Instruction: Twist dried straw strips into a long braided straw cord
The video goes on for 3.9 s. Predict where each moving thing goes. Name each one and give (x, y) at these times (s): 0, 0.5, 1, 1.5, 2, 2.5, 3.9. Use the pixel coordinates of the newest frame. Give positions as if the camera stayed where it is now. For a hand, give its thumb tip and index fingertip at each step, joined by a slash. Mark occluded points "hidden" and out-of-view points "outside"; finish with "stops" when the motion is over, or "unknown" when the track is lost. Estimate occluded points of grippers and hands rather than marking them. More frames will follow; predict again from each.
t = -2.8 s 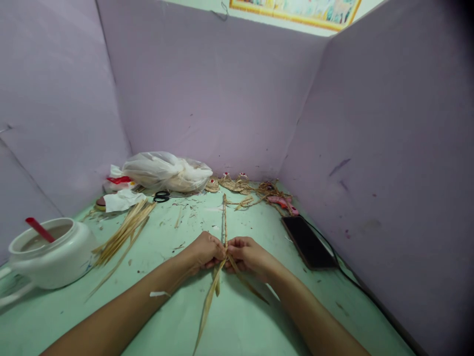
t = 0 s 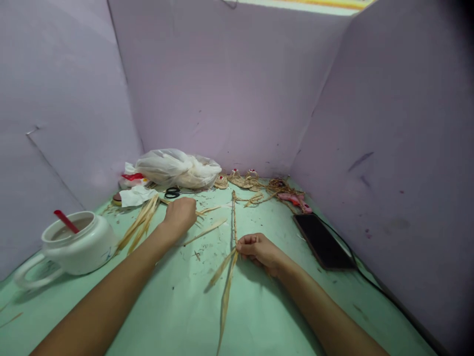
long dried straw strip: (191, 239) (193, 250) (205, 283) (196, 284) (209, 267) (209, 277) (229, 293)
left hand: (193, 215)/(192, 215) (212, 232)/(211, 235) (222, 252)/(217, 254) (225, 256)/(222, 257) (235, 250)/(232, 251) (232, 247)/(233, 249) (236, 247)/(232, 251)

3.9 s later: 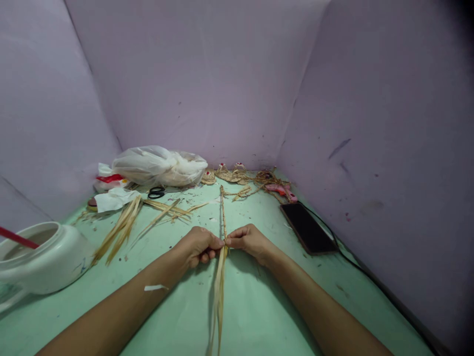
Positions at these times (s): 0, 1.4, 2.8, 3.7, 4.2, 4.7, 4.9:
long dried straw strip: (217, 292) (201, 287) (198, 281) (196, 279) stops
left hand: (224, 243)/(220, 248) (237, 243)/(225, 245) (220, 249)/(218, 250) (221, 250)/(221, 252) (222, 253)/(219, 256) stops
right hand: (223, 244)/(227, 247) (222, 244)/(226, 245) (228, 259)/(225, 265) (226, 248)/(230, 253) (256, 258)/(260, 261) (268, 288)/(268, 290) (262, 280)/(262, 281)

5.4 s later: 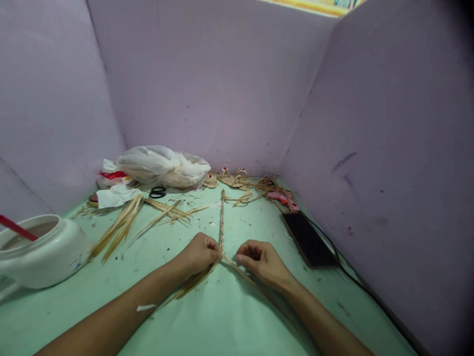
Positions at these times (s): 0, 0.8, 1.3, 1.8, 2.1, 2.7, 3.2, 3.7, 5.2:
right hand: (236, 255)/(236, 258) (238, 269)/(237, 273) (241, 272)/(241, 276) (243, 272)/(242, 277) (245, 274)/(241, 279) (246, 277)/(241, 281) (246, 277)/(241, 281) (246, 277)/(243, 282) (219, 254)/(222, 256)

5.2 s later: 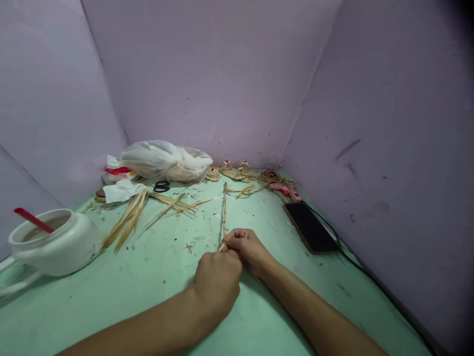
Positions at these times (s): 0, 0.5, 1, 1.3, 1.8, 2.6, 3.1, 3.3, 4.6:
right hand: (225, 243)/(228, 245) (222, 241)/(228, 245) (233, 248)/(232, 253) (229, 261)/(225, 263) (230, 238)/(230, 244) (228, 248)/(229, 246) (226, 247)/(229, 247) (226, 247)/(229, 250) (230, 252)/(231, 252)

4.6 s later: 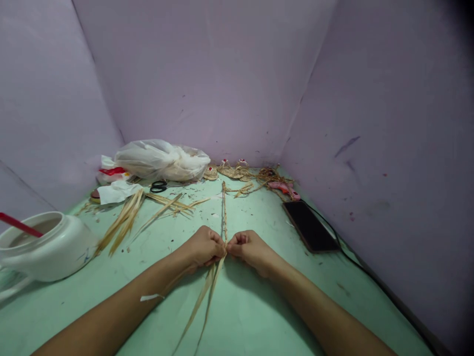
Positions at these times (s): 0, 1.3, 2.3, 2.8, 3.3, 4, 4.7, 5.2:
left hand: (224, 254)/(222, 258) (224, 256)/(220, 257) (224, 257)/(223, 258) (225, 268)/(222, 276) (226, 254)/(226, 261) (223, 261)/(221, 263) (222, 263)/(225, 265) (224, 254)/(230, 257)
right hand: (228, 253)/(229, 253) (231, 255)/(228, 255) (228, 254)/(229, 254) (228, 255)/(228, 255) (227, 257)/(227, 255) (231, 279)/(228, 288) (235, 189)/(236, 192) (221, 190)/(226, 189)

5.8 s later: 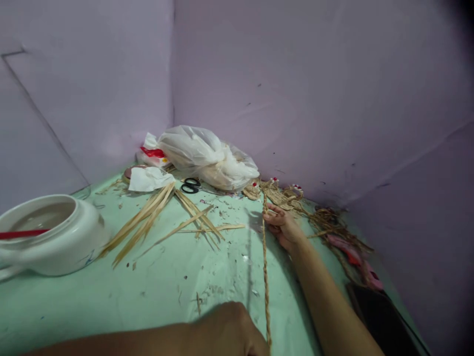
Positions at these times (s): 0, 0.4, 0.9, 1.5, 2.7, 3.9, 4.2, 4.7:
braided straw cord: (266, 272) (256, 250) (249, 226) (242, 222) (251, 204) (254, 217) (261, 217) (259, 220)
left hand: outside (236, 299)/(236, 304) (238, 238)/(233, 246) (241, 197)/(239, 203) unknown
right hand: (264, 216)/(267, 208) (259, 214)/(262, 205) (261, 211)/(267, 221) (245, 230)/(253, 239) (277, 209)/(276, 208) (279, 219)/(287, 228) (268, 219)/(272, 213) (262, 229)/(269, 221)

